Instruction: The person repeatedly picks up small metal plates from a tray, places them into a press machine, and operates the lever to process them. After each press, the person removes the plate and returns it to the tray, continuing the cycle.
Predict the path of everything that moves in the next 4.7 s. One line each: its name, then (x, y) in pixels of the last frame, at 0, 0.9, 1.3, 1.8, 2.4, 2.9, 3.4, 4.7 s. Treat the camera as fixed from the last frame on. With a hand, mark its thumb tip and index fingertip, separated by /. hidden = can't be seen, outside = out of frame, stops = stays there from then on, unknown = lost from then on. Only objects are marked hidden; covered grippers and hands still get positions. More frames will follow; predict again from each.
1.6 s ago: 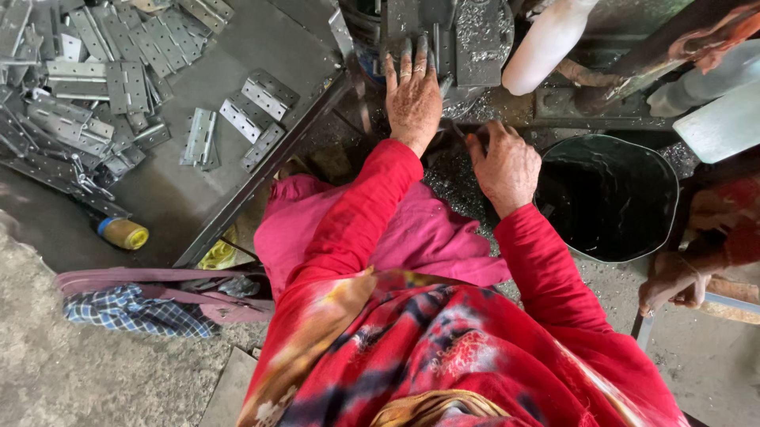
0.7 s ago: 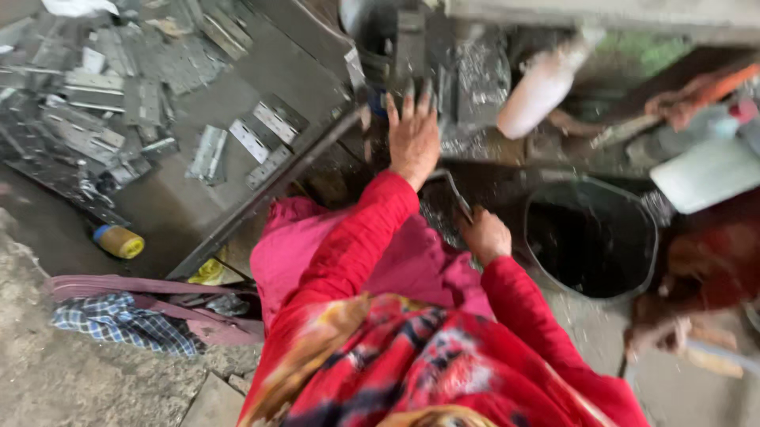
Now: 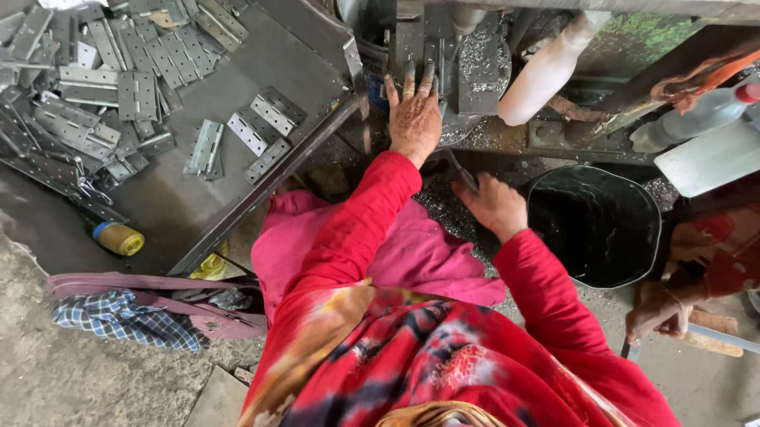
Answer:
bent metal press lever: (463, 173) (461, 173) (462, 176) (465, 179) (449, 151) (457, 146) (461, 143) (463, 176)
perforated steel hinge: (435, 69) (431, 59) (433, 38) (428, 40) hidden hidden hidden hidden
steel hinge with one bright leaf: (278, 111) (278, 111) (278, 111) (278, 111) (281, 114) (294, 119) (430, 78) (433, 75)
left hand: (434, 104)/(431, 87) (428, 96)/(430, 69) (432, 84)/(433, 67) (433, 78)/(436, 52) (293, 113)/(256, 89) (289, 120)/(287, 116) (421, 103)/(437, 78) (440, 102)/(433, 80)
right hand: (457, 186)/(482, 191) (457, 187)/(478, 189) (454, 197)/(471, 201) (459, 200)/(478, 198) (468, 149)/(487, 151) (475, 148)/(491, 152) (476, 148)/(489, 153) (460, 189)/(481, 192)

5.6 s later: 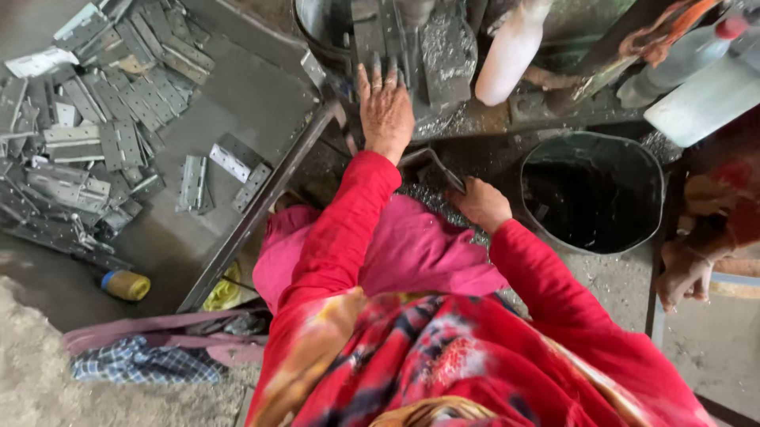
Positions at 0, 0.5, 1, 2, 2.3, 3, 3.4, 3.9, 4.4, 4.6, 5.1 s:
bent metal press lever: (449, 174) (446, 171) (438, 163) (451, 152) (450, 153) (440, 153) (444, 161) (451, 196) (453, 176) (447, 164) (440, 174)
steel hinge with one bright leaf: (395, 65) (394, 62) (392, 61) (406, 61) (420, 92) (401, 96) (399, 85) (401, 93) (403, 66) (403, 70) (393, 72)
left hand: (406, 95)/(399, 74) (401, 87)/(395, 71) (400, 86)/(395, 66) (421, 100)/(417, 72) (429, 107)/(424, 80) (425, 124)/(399, 97) (421, 103)/(395, 80) (422, 118)/(399, 92) (421, 99)/(402, 81) (412, 102)/(402, 91) (403, 98)/(395, 82)
right hand: (446, 194)/(465, 192) (444, 186)/(464, 186) (445, 181)/(464, 181) (449, 152)/(464, 150) (450, 153)/(463, 148) (453, 149)/(465, 145) (449, 172)/(468, 164) (462, 223)/(475, 211) (455, 199)/(471, 192) (451, 186)/(472, 184) (444, 193)/(466, 194)

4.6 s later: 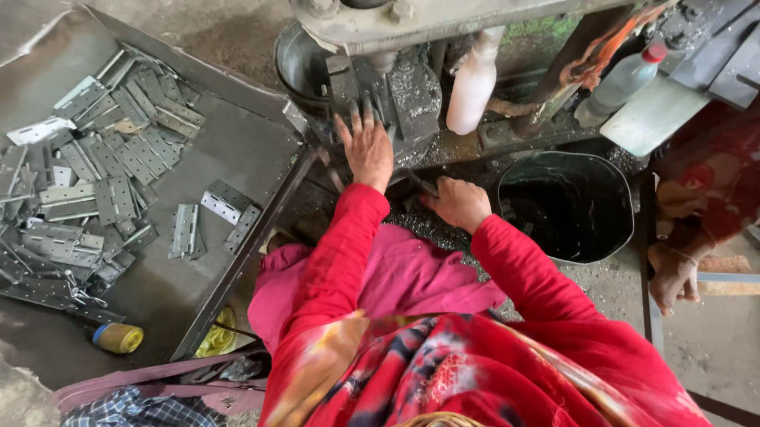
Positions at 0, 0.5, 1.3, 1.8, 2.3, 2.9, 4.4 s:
bent metal press lever: (423, 185) (417, 195) (419, 195) (416, 179) (413, 175) (416, 170) (421, 191)
steel hinge with one bright leaf: (372, 103) (362, 106) (347, 82) hidden hidden hidden hidden
steel hinge with one bright leaf: (224, 203) (224, 203) (224, 203) (224, 203) (248, 214) (343, 132) (349, 123)
left hand: (383, 131)/(374, 122) (374, 128)/(366, 115) (365, 108)/(360, 92) (239, 198)/(207, 190) (226, 208)/(208, 205) (326, 159)/(332, 146) (373, 145)/(369, 121)
right hand: (429, 205)/(448, 201) (423, 212)/(444, 211) (424, 219)/(441, 215) (424, 187)/(441, 186) (423, 186)/(436, 182) (430, 182)/(439, 174) (424, 209)/(446, 210)

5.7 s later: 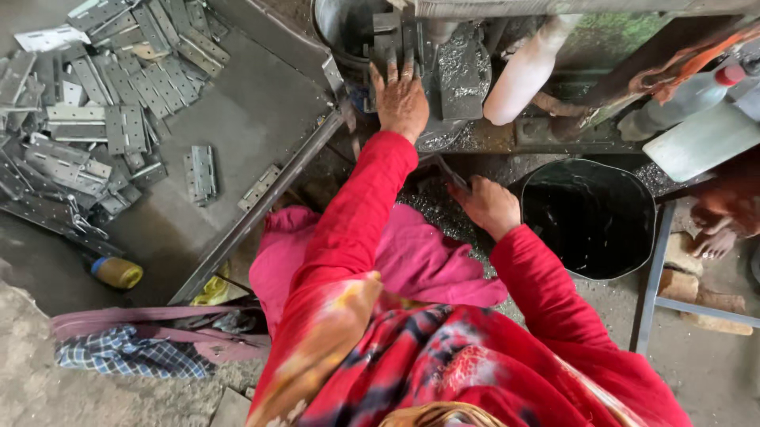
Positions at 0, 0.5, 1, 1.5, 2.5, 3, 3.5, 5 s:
bent metal press lever: (451, 173) (452, 162) (453, 154) (451, 156) (452, 178) (452, 180) (457, 174) (454, 158)
steel hinge with one bright leaf: (410, 50) (414, 84) (420, 50) (420, 78) (413, 64) (410, 56) (416, 47) hidden
left hand: (415, 93)/(412, 79) (414, 139)/(415, 106) (449, 80)/(439, 72) (428, 102)/(419, 86) (426, 98)/(411, 75) (419, 99)/(413, 82) (422, 82)/(416, 66) (413, 192)/(409, 180)
right hand: (455, 200)/(474, 202) (463, 163)/(485, 148) (456, 160)/(473, 155) (453, 160)/(468, 159) (450, 196)/(471, 197) (450, 196)/(468, 197) (455, 189)/(475, 192) (468, 166)/(482, 163)

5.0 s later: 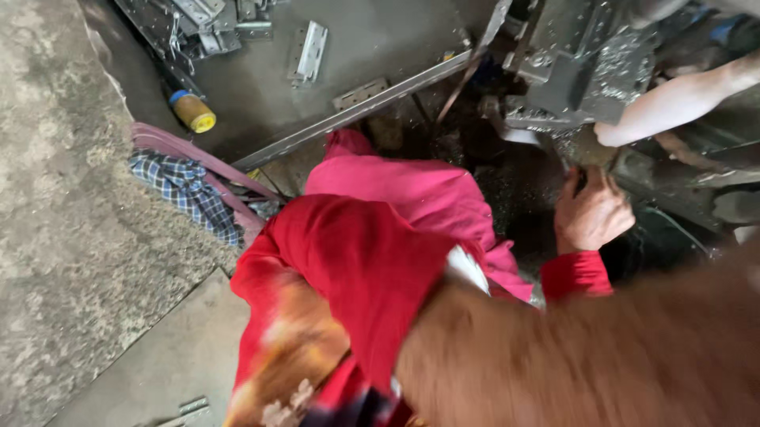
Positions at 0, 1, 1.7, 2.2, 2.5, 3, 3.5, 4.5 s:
bent metal press lever: (556, 157) (582, 142) (631, 141) (631, 141) (631, 141) (631, 141) (631, 141) (597, 160)
grey steel hinge: (310, 52) (328, 58) (335, 55) (334, 53) (316, 53) (294, 44) (317, 65) (555, 69)
left hand: (553, 174)/(543, 159) (337, 70)/(336, 60) (348, 71)/(335, 45) (331, 76)/(320, 59) (311, 71)/(296, 54) (305, 59)/(282, 51) (322, 84)/(306, 61) (523, 75)/(547, 47)
right hand: (570, 171)/(586, 174) (596, 161)/(604, 162) (535, 386)/(538, 348) outside outside outside outside (609, 178)/(622, 177)

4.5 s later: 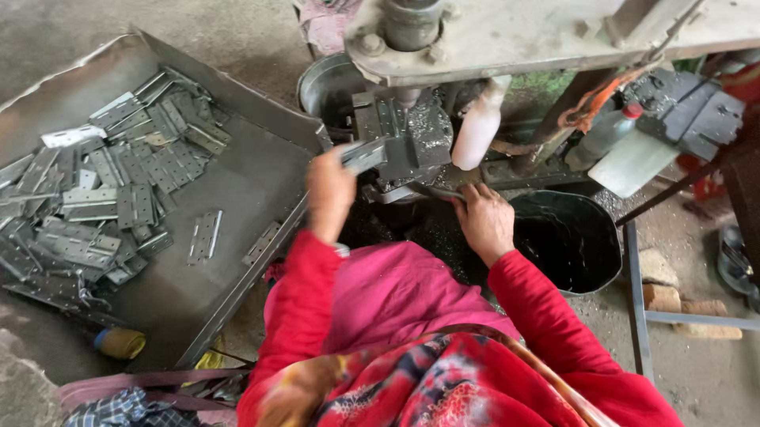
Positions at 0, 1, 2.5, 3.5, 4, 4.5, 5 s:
bent metal press lever: (436, 192) (430, 206) (427, 213) stops
grey steel hinge: (365, 155) (385, 141) (378, 140) (382, 143) (380, 138) (378, 124) (381, 115)
left hand: (351, 168)/(354, 144) (400, 160)/(389, 141) (393, 160)/(385, 143) (391, 165)/(389, 151) (387, 158)/(384, 142) (387, 143)/(383, 128) (387, 144)/(385, 127)
right hand: (455, 198)/(464, 192) (439, 223)/(451, 217) (433, 226)/(451, 231) (430, 230)/(449, 236) (430, 228)/(447, 230) (432, 226)/(448, 228) (436, 231)/(452, 227)

